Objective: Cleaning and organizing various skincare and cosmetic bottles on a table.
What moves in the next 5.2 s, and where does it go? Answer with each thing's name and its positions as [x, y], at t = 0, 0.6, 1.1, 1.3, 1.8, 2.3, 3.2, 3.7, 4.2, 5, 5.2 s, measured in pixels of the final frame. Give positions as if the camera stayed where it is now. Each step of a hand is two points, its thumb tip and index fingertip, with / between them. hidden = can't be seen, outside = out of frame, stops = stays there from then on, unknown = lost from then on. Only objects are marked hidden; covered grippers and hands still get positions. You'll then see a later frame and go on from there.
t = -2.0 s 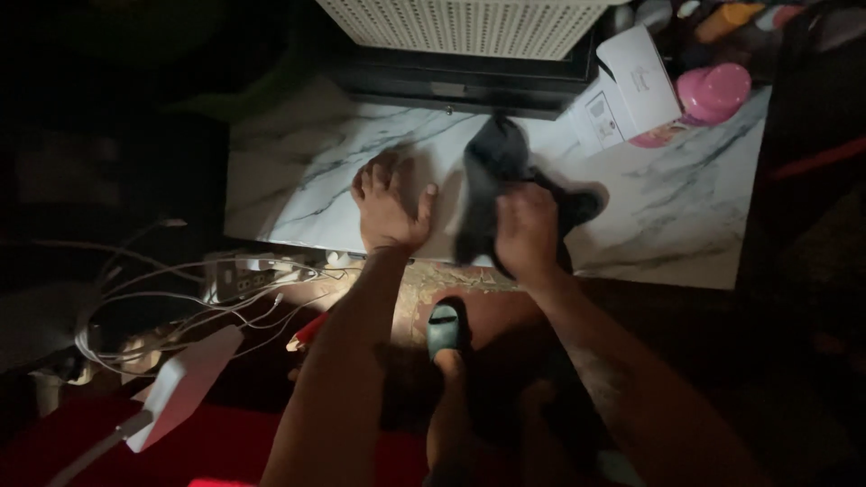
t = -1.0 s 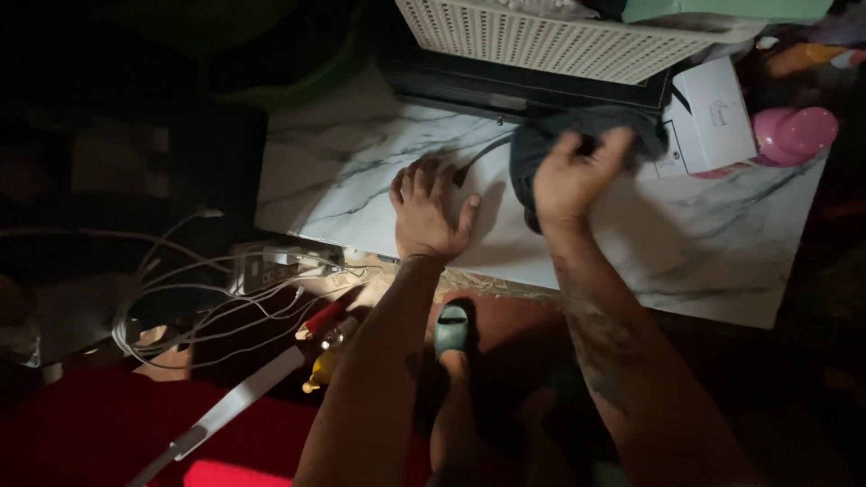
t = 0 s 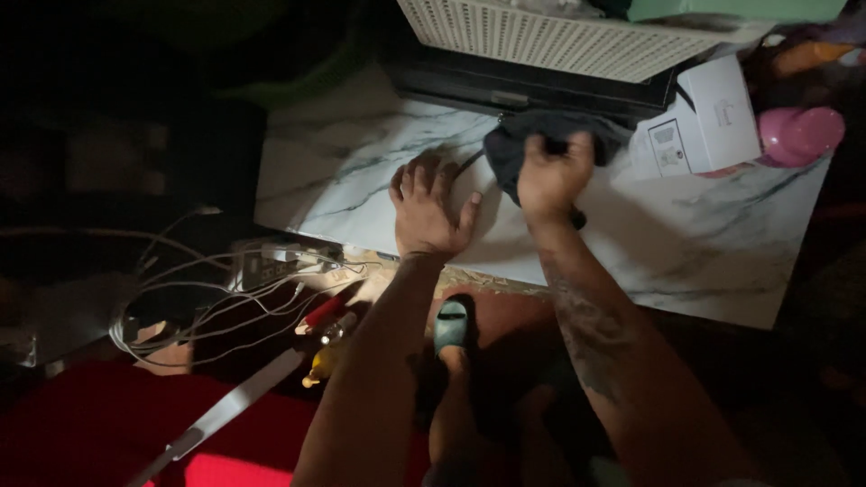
dark gray cloth: [548, 146] [576, 149] [484, 88] [398, 104] [474, 139] [580, 170] [524, 137] [510, 122] [539, 174] [523, 166] [518, 177]
right hand: [539, 134]/[554, 127] [595, 128]/[636, 109] [466, 115]/[460, 91] [432, 122]/[423, 93] [500, 177]/[485, 146] [591, 156]/[601, 134] [510, 144]/[523, 103] [488, 134]/[483, 98] [554, 158]/[555, 130] [505, 152]/[511, 126] [524, 149]/[536, 131]

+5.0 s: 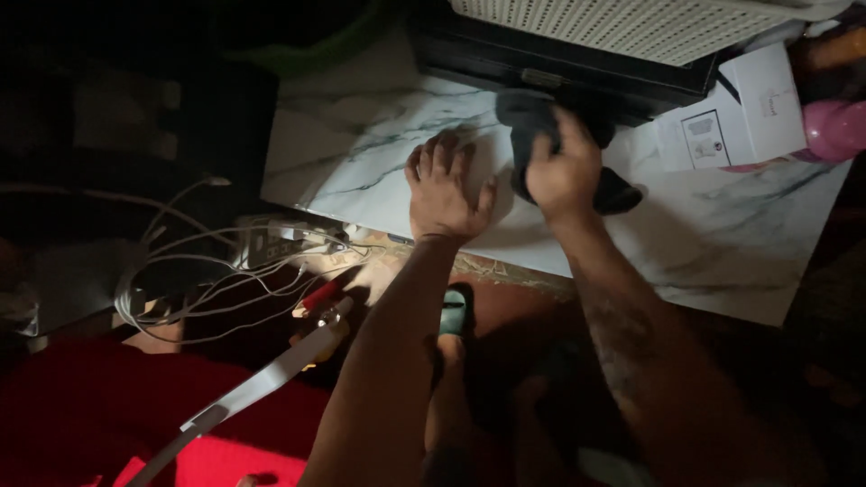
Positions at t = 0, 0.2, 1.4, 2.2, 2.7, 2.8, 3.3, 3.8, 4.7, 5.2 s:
dark gray cloth: [555, 149] [548, 159] [565, 147] [628, 220] [705, 270] [658, 255] [616, 178] [742, 249] [778, 276] [667, 286]
left hand: [490, 183]/[467, 144] [488, 184]/[464, 145] [486, 182]/[465, 141] [483, 182]/[468, 136] [484, 175]/[471, 132] [484, 175]/[470, 132] [486, 168]/[466, 130] [491, 164]/[465, 124] [480, 162]/[458, 131] [478, 160]/[470, 141]
right hand: [537, 132]/[547, 105] [559, 131]/[573, 113] [495, 132]/[503, 101] [576, 239]/[602, 204] [622, 264]/[657, 232] [566, 258]/[592, 221] [539, 171]/[556, 132] [695, 265]/[738, 239] [767, 267]/[774, 257] [746, 287]/[770, 289]

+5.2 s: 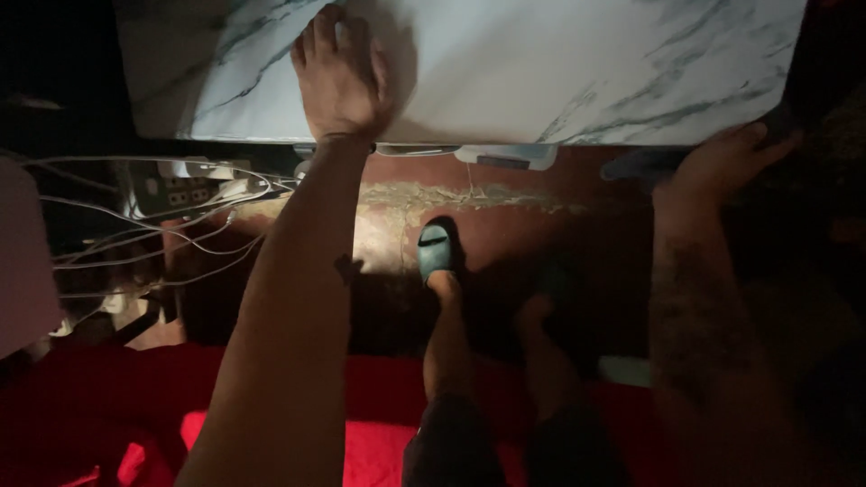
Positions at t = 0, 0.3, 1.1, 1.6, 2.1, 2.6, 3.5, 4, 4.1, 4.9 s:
dark gray cloth: [663, 162] [644, 153] [574, 156] [530, 235] [518, 256] [509, 272] [474, 239] [530, 296] [546, 309] [589, 299]
yellow pump bottle: [308, 313] [308, 313] [308, 313] [308, 313] [308, 313] [305, 317] [429, 346] [494, 360] [511, 373] [555, 319]
left hand: [376, 47]/[361, 25] [387, 39]/[360, 8] unknown
right hand: [760, 134]/[795, 132] [704, 133]/[691, 117] [653, 127]/[638, 113] [591, 221]/[563, 264] unknown

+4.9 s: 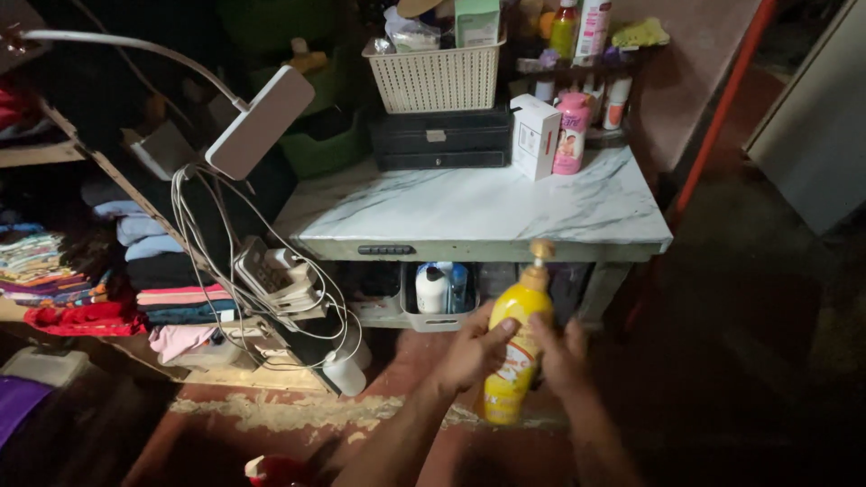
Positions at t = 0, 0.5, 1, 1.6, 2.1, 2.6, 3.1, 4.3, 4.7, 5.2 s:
dark gray cloth: [544, 354] [523, 315] [584, 295] [542, 303] [563, 295] [562, 300] [579, 332] [569, 346] [584, 340] [551, 340]
yellow pump bottle: [516, 345] [514, 315] [540, 329] [518, 307] [527, 312] [526, 317] [540, 350] [543, 335] [549, 360] [527, 329]
left hand: [512, 319]/[520, 302] [510, 309]/[511, 290] [543, 359]/[527, 325] [535, 357]/[495, 316] [532, 347]/[502, 314] [534, 357]/[497, 316] [534, 395]/[535, 350] [548, 368]/[516, 328] [549, 400]/[532, 346] [541, 366]/[503, 328]
right hand: [534, 322]/[532, 314] [515, 329]/[516, 309] [548, 313]/[563, 304] [542, 342]/[535, 332] [533, 315]/[542, 303] [540, 307]/[542, 306] [597, 301]/[570, 295] [552, 308]/[565, 300] [578, 318]/[577, 302] [556, 298]/[554, 305]

